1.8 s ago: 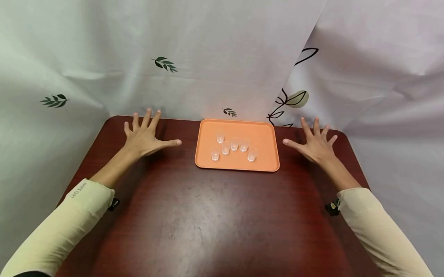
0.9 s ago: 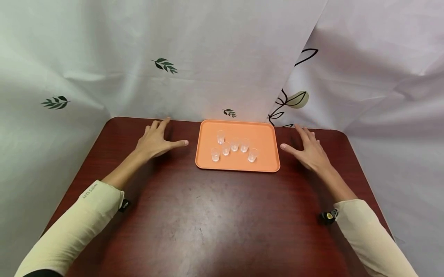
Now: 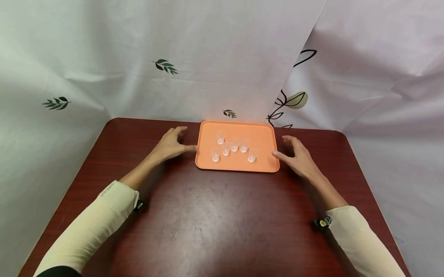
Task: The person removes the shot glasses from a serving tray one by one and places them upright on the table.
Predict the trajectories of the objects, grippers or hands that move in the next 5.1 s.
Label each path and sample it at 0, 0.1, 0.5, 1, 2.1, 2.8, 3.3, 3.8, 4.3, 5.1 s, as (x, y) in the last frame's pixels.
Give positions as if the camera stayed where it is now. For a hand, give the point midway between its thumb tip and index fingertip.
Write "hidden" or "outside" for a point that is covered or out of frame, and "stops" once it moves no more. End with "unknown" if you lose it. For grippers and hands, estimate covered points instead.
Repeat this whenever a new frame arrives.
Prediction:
clear shot glass: (253, 155) (253, 155) (253, 155) (253, 155) (253, 156) (258, 153) (269, 147) (280, 137) (283, 132) (286, 132)
left hand: (188, 137) (190, 137) (197, 141) (200, 144) stops
right hand: (277, 144) (275, 145) (272, 146) (266, 149) (249, 156) (254, 154) (265, 145) (279, 133) (282, 128) (285, 128)

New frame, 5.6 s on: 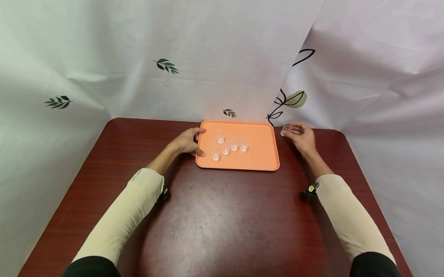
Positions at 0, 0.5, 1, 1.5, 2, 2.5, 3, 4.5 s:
clear shot glass: (244, 145) (244, 145) (244, 145) (244, 145) (244, 145) (244, 145) (244, 145) (254, 146)
right hand: (286, 127) (290, 131) (289, 138) (281, 144) (271, 145) (257, 145) (247, 145) (249, 146)

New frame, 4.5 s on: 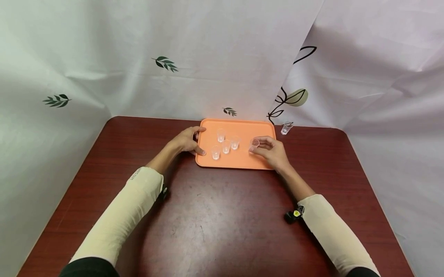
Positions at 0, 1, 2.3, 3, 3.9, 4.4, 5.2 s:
clear shot glass: (255, 145) (273, 142) (296, 133) stops
right hand: (250, 145) (271, 139) (296, 129) (297, 127) (299, 130) (301, 134) (295, 138)

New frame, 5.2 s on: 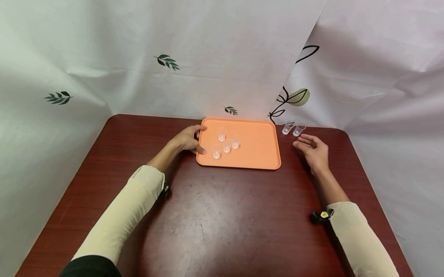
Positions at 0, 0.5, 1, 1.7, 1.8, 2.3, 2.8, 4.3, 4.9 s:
clear shot glass: (236, 142) (236, 142) (236, 142) (236, 142) (236, 142) (236, 142) (238, 142) (259, 145) (277, 142)
right hand: (296, 138) (280, 139) (263, 139) (243, 140) (241, 141) (234, 141) (233, 141) (256, 142) (277, 139)

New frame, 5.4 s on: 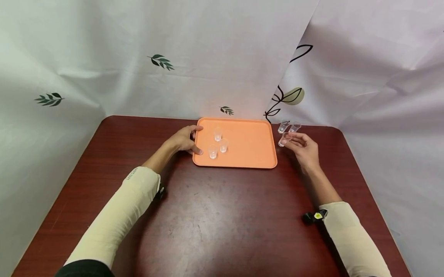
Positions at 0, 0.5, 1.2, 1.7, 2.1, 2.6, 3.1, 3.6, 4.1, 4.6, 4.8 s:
clear shot glass: (284, 140) (293, 138) (302, 135) (305, 133) stops
right hand: (284, 137) (295, 134) (303, 132) (307, 130) (307, 129) (306, 131) (308, 134) (309, 137) (304, 141) (294, 141) (287, 141)

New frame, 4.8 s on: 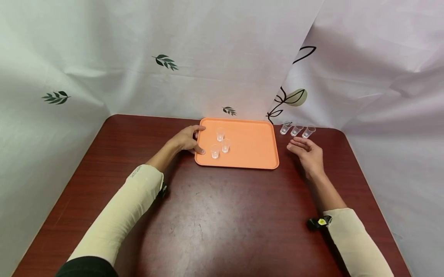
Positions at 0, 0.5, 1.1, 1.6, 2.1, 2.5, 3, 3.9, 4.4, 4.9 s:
clear shot glass: (225, 147) (225, 147) (225, 147) (225, 147) (225, 147) (225, 147) (226, 146) (231, 146) (237, 147) (247, 147)
right hand: (289, 142) (276, 141) (263, 142) (250, 144) (239, 144) (229, 145) (222, 145) (225, 145) (233, 145) (242, 144)

